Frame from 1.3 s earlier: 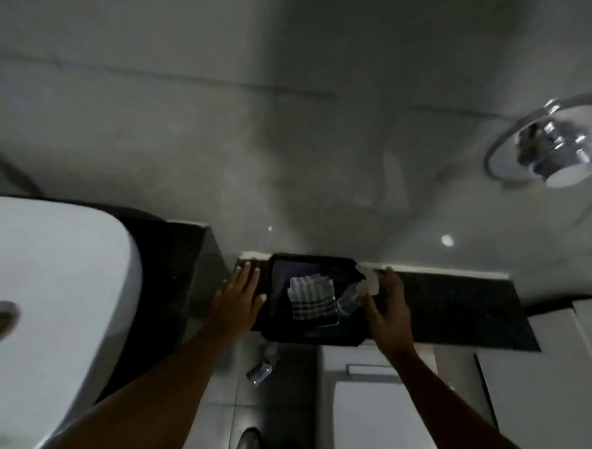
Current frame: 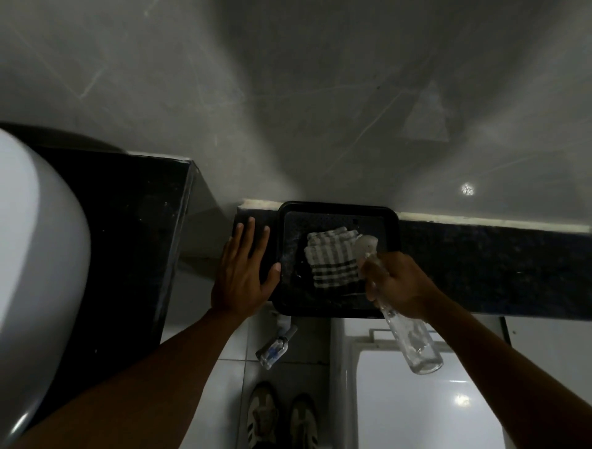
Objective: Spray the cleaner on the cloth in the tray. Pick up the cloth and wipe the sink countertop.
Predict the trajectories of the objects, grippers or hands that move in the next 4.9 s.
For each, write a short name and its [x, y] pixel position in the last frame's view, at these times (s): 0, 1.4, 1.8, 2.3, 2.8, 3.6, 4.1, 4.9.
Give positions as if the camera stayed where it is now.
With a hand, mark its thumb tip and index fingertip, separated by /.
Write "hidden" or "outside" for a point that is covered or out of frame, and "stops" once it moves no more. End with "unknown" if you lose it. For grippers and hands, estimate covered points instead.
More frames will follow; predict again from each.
clear spray bottle: [400, 319] [398, 242] stops
black and white checked cloth: [333, 258] [333, 258] [338, 253] [324, 269] [107, 354] outside [111, 362] [117, 343]
left hand: [276, 263]/[264, 229] [287, 263]/[268, 226] [330, 290]/[326, 258] [326, 327]/[312, 274] outside outside outside outside
right hand: [361, 258]/[360, 278] [378, 290]/[401, 278] [345, 273]/[349, 269] [320, 284]/[315, 274] [19, 448]/[91, 332] outside [66, 444]/[68, 365] [79, 420]/[81, 348]

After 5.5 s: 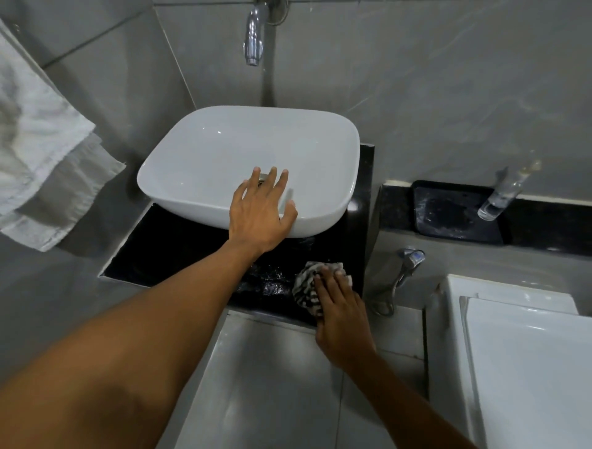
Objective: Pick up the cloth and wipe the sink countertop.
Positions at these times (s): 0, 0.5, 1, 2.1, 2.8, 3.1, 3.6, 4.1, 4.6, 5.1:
black and white checked cloth: [319, 287] [320, 287] [274, 271] [320, 292] [125, 258] [141, 276] [334, 307] [184, 273] [146, 277] [280, 261]
left hand: [289, 201]/[280, 172] [357, 306]/[346, 274] [305, 289]/[300, 262] [359, 307]/[342, 278] [150, 264]/[143, 249] [170, 273]/[148, 265] [378, 324]/[356, 293] [195, 294]/[199, 266] [178, 272]/[156, 261] [316, 268]/[298, 242]
right hand: [315, 316]/[316, 276] [305, 164]/[349, 152] [303, 172]/[334, 150] [302, 166]/[335, 151] [307, 163]/[338, 149] [307, 162]/[339, 149] [308, 164]/[339, 153] stops

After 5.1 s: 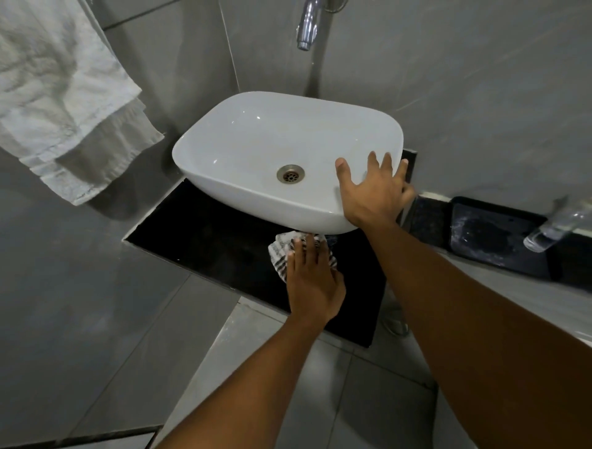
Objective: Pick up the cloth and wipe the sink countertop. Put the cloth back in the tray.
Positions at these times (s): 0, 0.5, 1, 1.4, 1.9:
black and white checked cloth: [298, 256] [341, 276] [359, 274] [485, 235] [485, 233]
left hand: [334, 269]/[320, 239] [361, 307]/[368, 262] [367, 307]/[367, 266] [475, 238]/[485, 206] [478, 253]/[485, 227]
right hand: [343, 160]/[376, 152] [365, 235]/[401, 195] [365, 318]/[359, 288] [491, 251]/[488, 227] [487, 261]/[489, 238]

